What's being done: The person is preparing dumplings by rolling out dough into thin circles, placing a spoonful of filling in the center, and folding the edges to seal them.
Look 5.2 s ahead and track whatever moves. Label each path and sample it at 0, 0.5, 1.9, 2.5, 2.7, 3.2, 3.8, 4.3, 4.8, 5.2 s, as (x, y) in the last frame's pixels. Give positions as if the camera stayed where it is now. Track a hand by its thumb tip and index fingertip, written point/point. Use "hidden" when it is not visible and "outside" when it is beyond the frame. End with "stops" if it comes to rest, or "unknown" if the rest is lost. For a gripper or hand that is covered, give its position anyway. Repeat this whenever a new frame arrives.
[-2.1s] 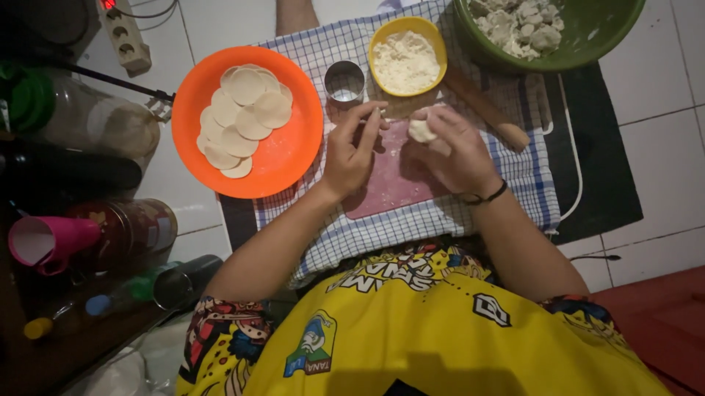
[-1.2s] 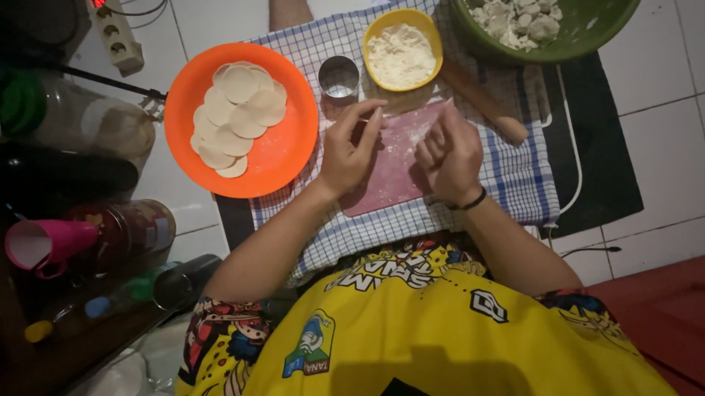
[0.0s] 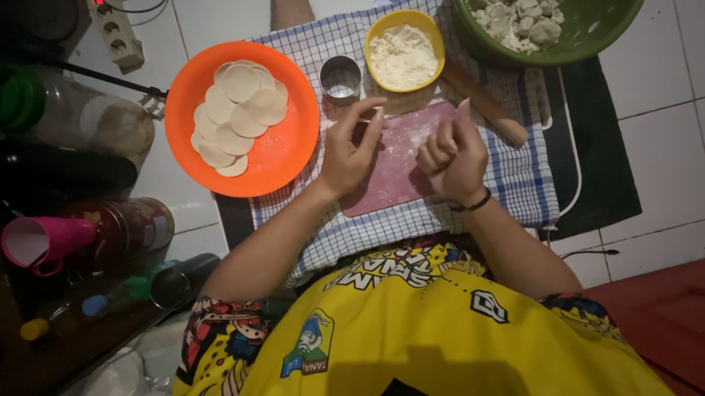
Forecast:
small white dough ball: (414, 127) (404, 128) (429, 124) (424, 137) (434, 151) (413, 124) (426, 147) (396, 133) (411, 147) (402, 145)
right hand: (480, 104)/(460, 155) (406, 128)/(397, 115) (443, 99)/(419, 95) (439, 109)/(408, 105) (474, 102)/(443, 155) (409, 129)/(413, 91) (455, 119)/(413, 137) (400, 138)/(397, 109) (416, 129)/(412, 109) (394, 153)/(389, 126)

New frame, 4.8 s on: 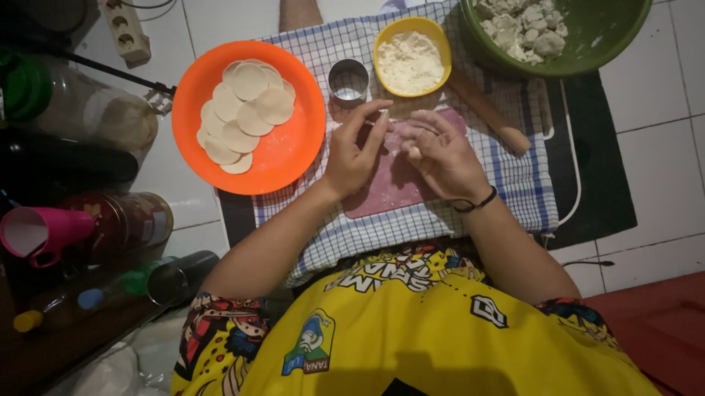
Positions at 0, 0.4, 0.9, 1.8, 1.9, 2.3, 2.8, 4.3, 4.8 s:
small white dough ball: (414, 151) (406, 148) (402, 136) (394, 112) (390, 110) (388, 115) (386, 117) hidden hidden
right hand: (420, 133)/(417, 114) (398, 155)/(394, 129) (426, 134)/(415, 146) (479, 107)/(434, 78) (472, 105)/(435, 79) (415, 150)/(425, 101) (403, 145)/(406, 134) (416, 87)/(416, 76) (419, 163)/(415, 158)

